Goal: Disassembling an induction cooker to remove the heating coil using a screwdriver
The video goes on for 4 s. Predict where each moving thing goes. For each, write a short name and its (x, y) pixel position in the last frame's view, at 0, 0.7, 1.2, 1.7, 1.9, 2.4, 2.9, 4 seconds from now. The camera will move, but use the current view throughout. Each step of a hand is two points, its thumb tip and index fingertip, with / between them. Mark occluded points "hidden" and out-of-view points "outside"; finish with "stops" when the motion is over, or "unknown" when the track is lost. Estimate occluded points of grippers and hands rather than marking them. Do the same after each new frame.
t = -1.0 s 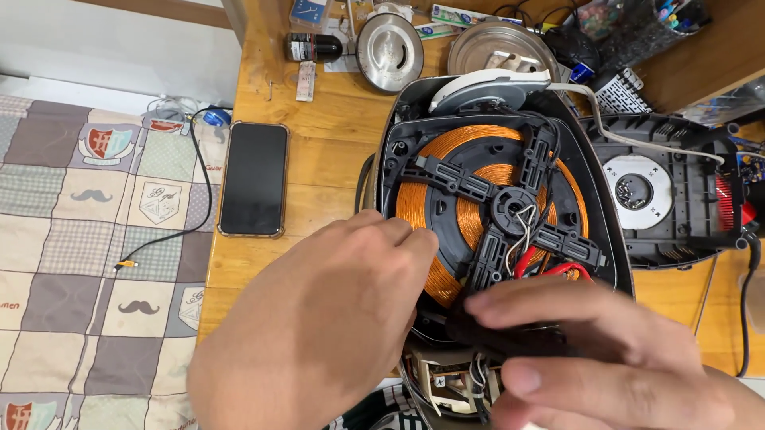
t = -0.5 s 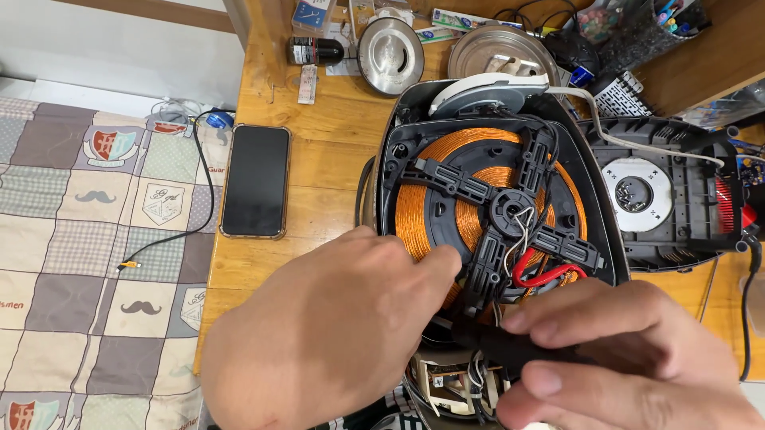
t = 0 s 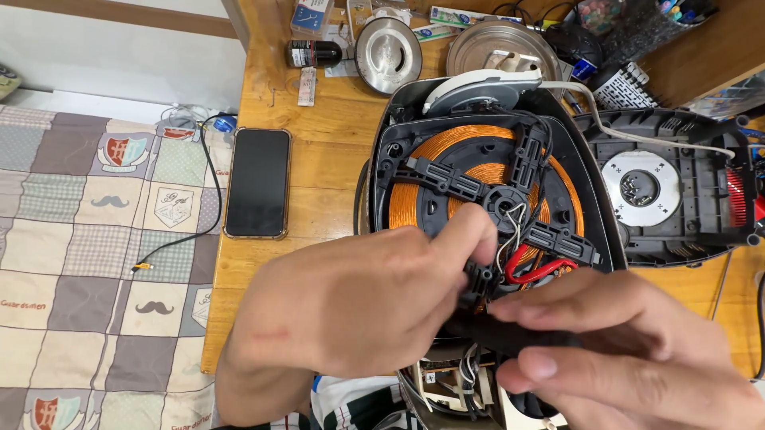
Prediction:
black-handled screwdriver: (504, 336) (510, 346) (492, 350) (490, 353) (484, 374) (487, 349) (481, 357) (497, 368)
left hand: (448, 292)/(474, 276) (498, 306)/(452, 314) (504, 293)/(450, 314) (499, 293)/(443, 312) (495, 298)/(441, 309) (493, 300)/(446, 315) (492, 295)/(441, 314) (492, 300)/(448, 319)
right hand: (504, 373)/(509, 348) (528, 401)/(516, 347) (490, 415)/(507, 350) (511, 416)/(488, 355) outside/(469, 389) (487, 396)/(493, 332) (491, 393)/(485, 330) (524, 411)/(478, 352)

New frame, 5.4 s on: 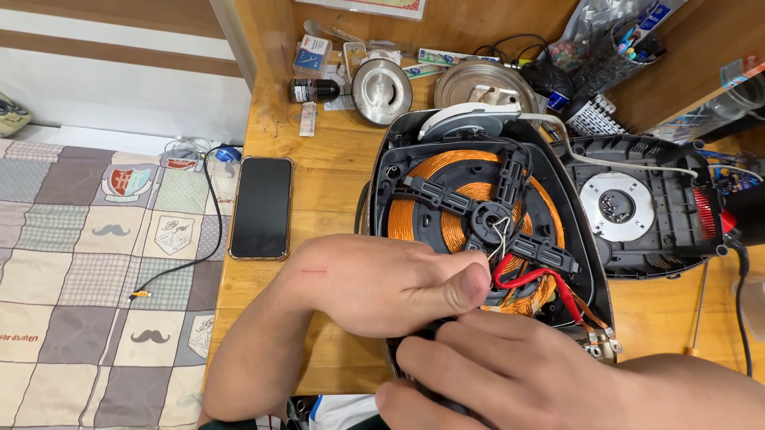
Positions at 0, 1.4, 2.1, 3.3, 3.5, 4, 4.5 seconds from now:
black-handled screwdriver: (436, 370) (484, 357) (512, 351) (487, 348) (490, 341) (496, 337) (503, 336)
left hand: (483, 291)/(444, 308) (484, 287)/(450, 312) (481, 273)/(460, 312) (489, 277)/(446, 316) (489, 279)/(445, 316) (484, 275)/(459, 319) (482, 274)/(455, 316)
right hand: (408, 387)/(403, 392) (448, 374)/(450, 367) (524, 409)/(490, 370) (465, 368)/(500, 367) (470, 346)/(498, 375) (470, 354)/(508, 369) (473, 357)/(487, 363)

